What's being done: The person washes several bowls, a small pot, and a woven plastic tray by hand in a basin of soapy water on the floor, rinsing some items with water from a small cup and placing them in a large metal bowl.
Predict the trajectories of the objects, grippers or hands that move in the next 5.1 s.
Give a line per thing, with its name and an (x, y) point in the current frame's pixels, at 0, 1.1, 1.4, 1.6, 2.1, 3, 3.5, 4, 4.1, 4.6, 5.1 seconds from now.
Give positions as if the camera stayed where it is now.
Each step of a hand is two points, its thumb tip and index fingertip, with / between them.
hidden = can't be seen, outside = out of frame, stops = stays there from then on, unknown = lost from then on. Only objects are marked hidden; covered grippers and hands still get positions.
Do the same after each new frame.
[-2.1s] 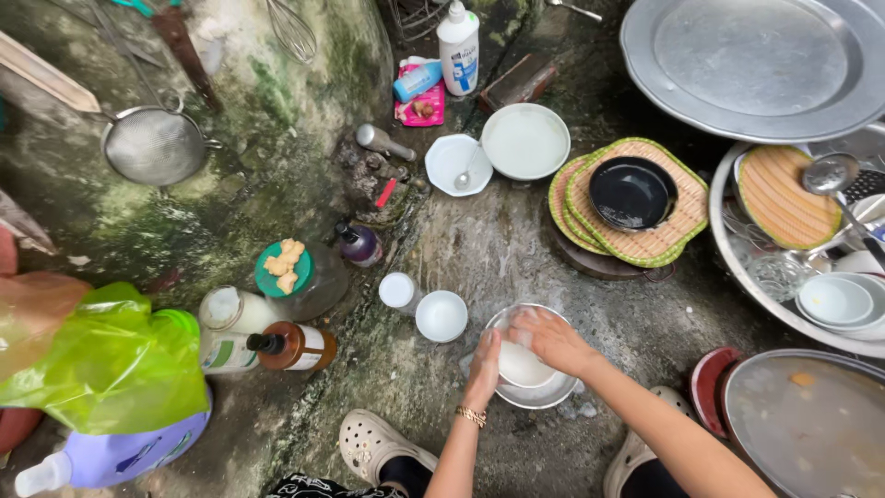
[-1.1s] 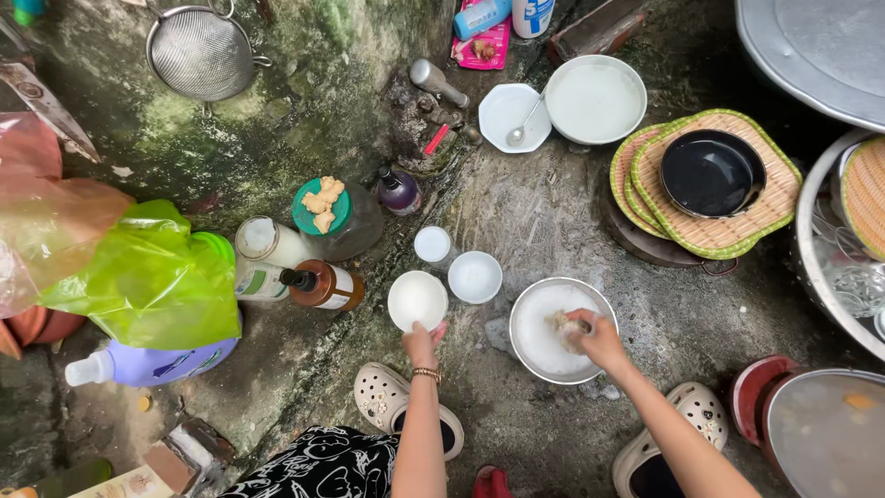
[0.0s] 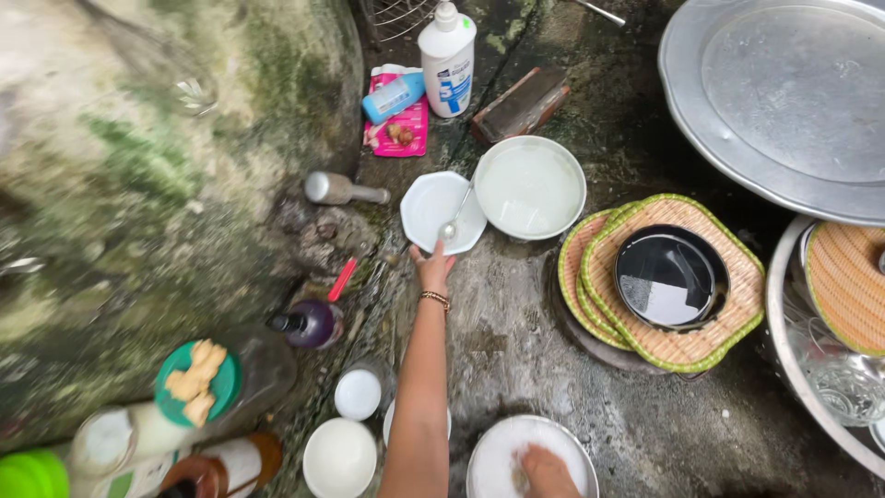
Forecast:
beige soapy scrubbing sponge: (523, 470) (519, 431) (521, 431) (527, 432) (532, 438) (533, 446) (538, 432) (547, 434) (550, 443) (540, 432) (539, 432)
white octagonal bowl: (442, 213) (501, 305) (504, 301) (504, 301) (504, 301) (504, 301) (504, 301) (504, 301) (504, 301) (508, 294) (512, 280)
long metal spoon: (456, 213) (510, 288) (512, 260) (471, 295) (499, 443) (524, 494) outside (390, 431) (394, 427) (397, 401) (397, 401)
left hand: (439, 244)/(420, 241) (504, 346)/(496, 336) (496, 299)/(493, 289) (481, 296)/(478, 296) (499, 429)/(501, 418) (528, 468)/(532, 453) (536, 473)/(538, 464) (404, 407)/(410, 403) (405, 401)/(409, 398) (481, 317)/(467, 309) (489, 294)/(475, 262)
right hand: (523, 469)/(512, 440) (525, 445)/(519, 417) (527, 443)/(522, 422) (528, 446)/(526, 416) (531, 446)/(527, 422) (525, 447)/(523, 429) (530, 437)/(535, 415) (535, 441)/(544, 415) (539, 452)/(550, 413) (543, 448)/(537, 428) (542, 457)/(541, 449)

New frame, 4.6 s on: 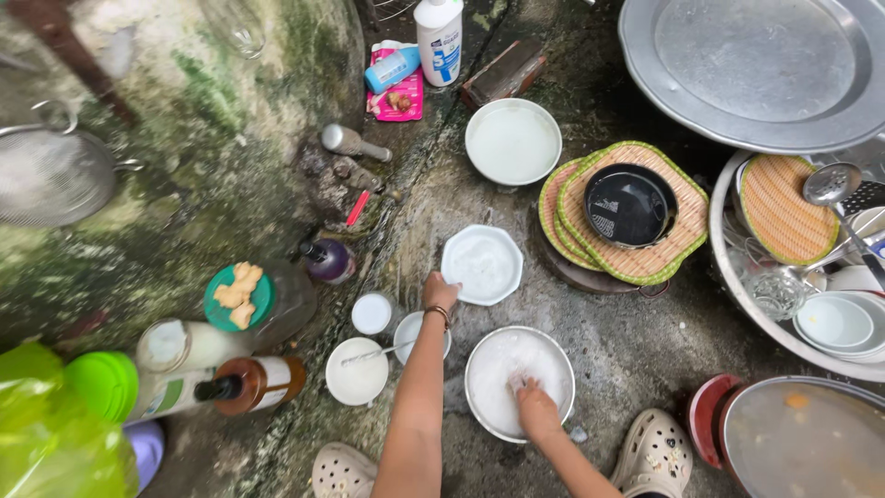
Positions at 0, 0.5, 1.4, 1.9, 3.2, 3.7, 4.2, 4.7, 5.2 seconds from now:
beige soapy scrubbing sponge: (520, 383) (519, 385) (481, 391) (512, 359) (495, 414) (513, 411) (581, 369) (513, 346) (521, 340)
white octagonal bowl: (481, 264) (483, 248) (511, 377) (498, 383) (507, 378) (494, 386) (522, 391) (502, 397) (503, 392)
left hand: (460, 287)/(447, 283) (463, 262)/(450, 237) (468, 375)/(468, 355) (463, 378)/(455, 356) (477, 386)/(464, 352) (467, 388)/(469, 371) (464, 367)/(483, 358) (462, 372)/(482, 362) (447, 363)/(467, 350)
right hand: (523, 396)/(517, 381) (523, 405)/(522, 400) (488, 416)/(484, 380) (527, 381)/(513, 332) (514, 437)/(482, 403) (530, 439)/(490, 421) (556, 375)/(554, 349) (517, 366)/(512, 339) (526, 327)/(508, 319)

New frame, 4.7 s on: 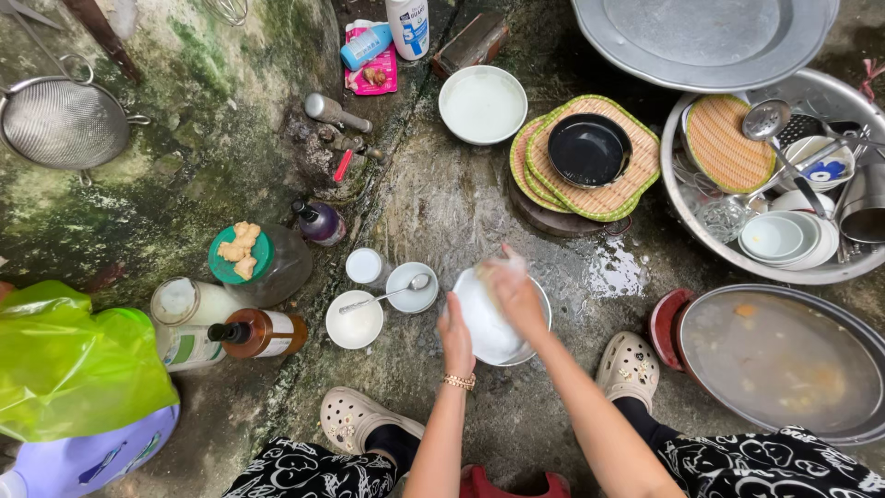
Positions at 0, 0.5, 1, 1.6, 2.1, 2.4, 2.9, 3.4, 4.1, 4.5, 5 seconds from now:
beige soapy scrubbing sponge: (495, 270) (502, 267) (492, 263) (522, 316) (515, 310) (508, 314) (518, 342) (501, 323) (482, 332) (463, 325) (489, 293)
white octagonal bowl: (487, 315) (487, 311) (477, 308) (442, 218) (466, 226) (464, 233) (465, 226) stops
black bowl: (589, 149) (589, 149) (589, 149) (589, 149) (589, 149) (589, 149) (606, 138) (622, 74) (491, 307) stops
left hand: (450, 300)/(468, 293) (437, 293)/(454, 284) (426, 293)/(442, 283) (466, 247)/(460, 234) (470, 262)/(474, 257) (470, 267)/(472, 263) (583, 176)/(551, 162) (545, 118)/(585, 77) (448, 312)/(439, 305) stops
right hand: (499, 285)/(494, 265) (506, 254)/(489, 250) (493, 250)/(483, 248) (530, 304)/(525, 294) (505, 316)/(505, 299) (518, 337)/(499, 307) (501, 351)/(496, 333) (503, 340)/(490, 327) (474, 339)/(470, 311) (471, 341)/(463, 303) (480, 312)/(480, 291)

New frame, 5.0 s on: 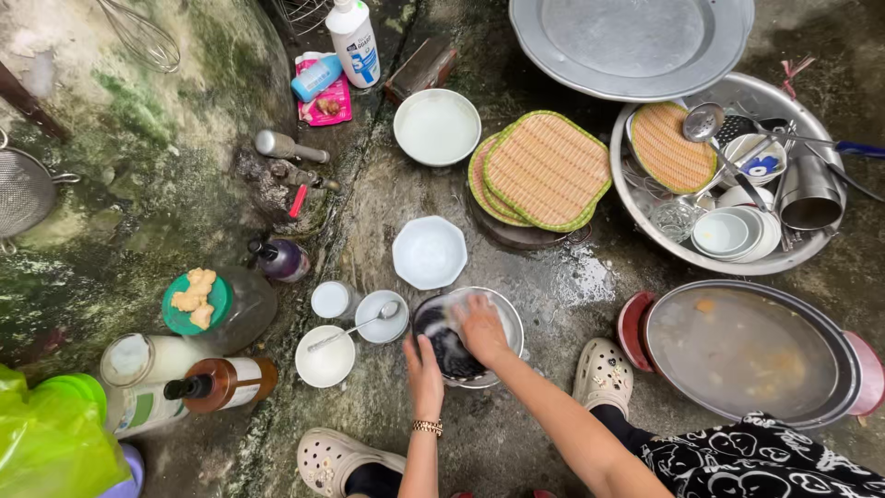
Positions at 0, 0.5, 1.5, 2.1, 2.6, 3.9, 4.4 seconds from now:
beige soapy scrubbing sponge: (459, 313) (449, 354) (496, 316) (448, 301) hidden (408, 313) (406, 294)
black bowl: (452, 336) (446, 331) (460, 327) (445, 333) (456, 326) (437, 294) (433, 306)
left hand: (421, 337)/(409, 331) (415, 334)/(403, 325) (409, 321)/(434, 314) (403, 325)/(419, 320) (397, 317)/(410, 308) (378, 310)/(393, 295) (392, 310)/(405, 298)
right hand: (453, 333)/(450, 312) (441, 354)/(444, 329) (480, 330)/(472, 305) (438, 317)/(436, 304) (450, 361)/(443, 353) (413, 342)/(393, 316) (409, 323)/(395, 304)

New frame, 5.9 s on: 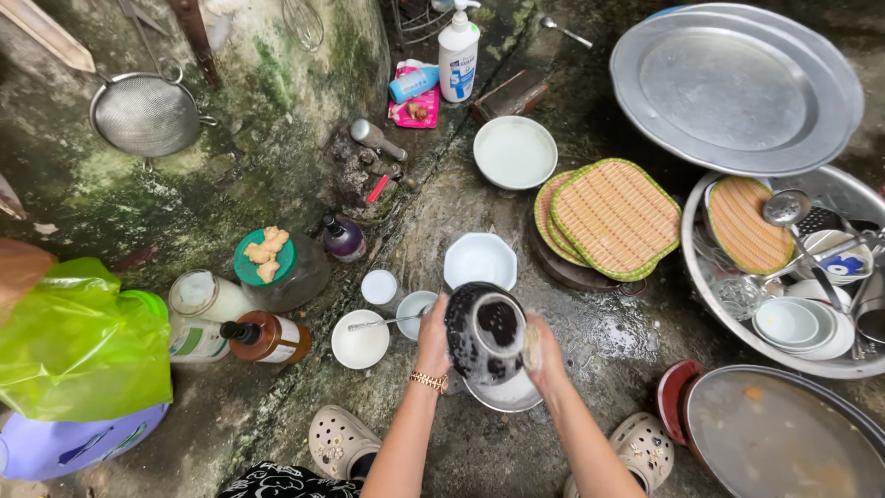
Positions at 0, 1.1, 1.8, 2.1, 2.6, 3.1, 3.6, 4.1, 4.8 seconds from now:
beige soapy scrubbing sponge: (531, 346) (526, 364) (526, 364) (526, 364) (511, 369) (477, 326) (442, 315) (466, 279) (504, 318)
black bowl: (485, 332) (500, 250) (493, 245) stops
square woven-pattern tray with green rim: (615, 217) (615, 217) (622, 222) (541, 248) (454, 294) (498, 330) (495, 330) (490, 325) (461, 311)
left hand: (441, 296)/(459, 295) (481, 303)/(484, 302) (512, 295)/(504, 276) (533, 281)/(511, 259) (419, 324)/(415, 310) (445, 339)/(448, 325) (436, 343)/(442, 325) (437, 344)/(442, 330) (415, 335)/(419, 319)
right hand: (531, 316)/(516, 315) (625, 272)/(627, 286) (630, 268)/(624, 262) (555, 316)/(546, 303) (501, 370)/(500, 352) (461, 351)/(452, 321) (443, 334)/(430, 310) (461, 301)/(455, 277) (491, 321)/(487, 297)

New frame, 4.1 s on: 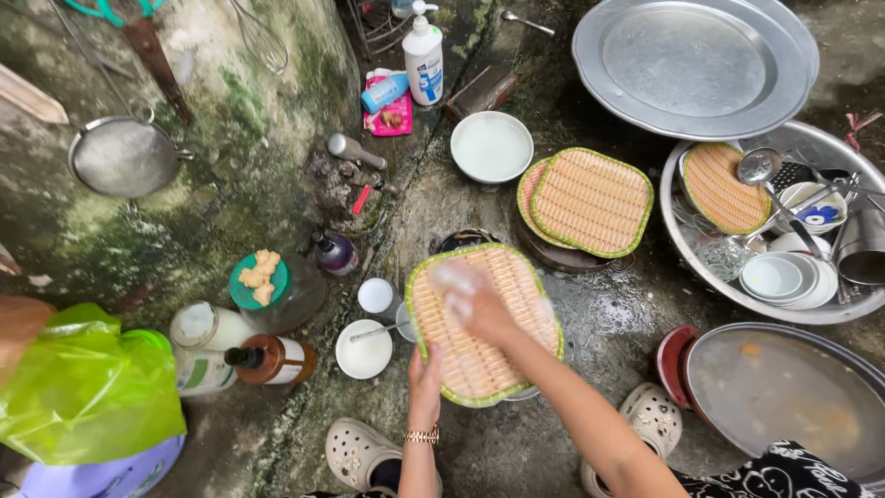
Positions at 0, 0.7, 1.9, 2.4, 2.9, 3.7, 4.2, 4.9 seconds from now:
beige soapy scrubbing sponge: (455, 281) (496, 315) (438, 291) (493, 282) (547, 273) (515, 283) (442, 299) (445, 271)
square woven-pattern tray with green rim: (484, 324) (454, 313) (491, 307) (515, 321) (485, 343) (498, 326) (505, 315) (508, 317)
left hand: (434, 347)/(438, 333) (410, 341)/(414, 324) (441, 329)/(448, 319) (450, 336)/(454, 327) (501, 355)/(560, 375) (482, 357)/(470, 326) (491, 361)/(476, 331) (500, 363)/(475, 327)
right hand: (453, 303)/(445, 280) (484, 319)/(478, 296) (447, 316)/(432, 285) (568, 287)/(547, 275) (537, 261)/(535, 270) (498, 285)/(498, 268) (445, 321)/(428, 300) (441, 275)/(444, 252)

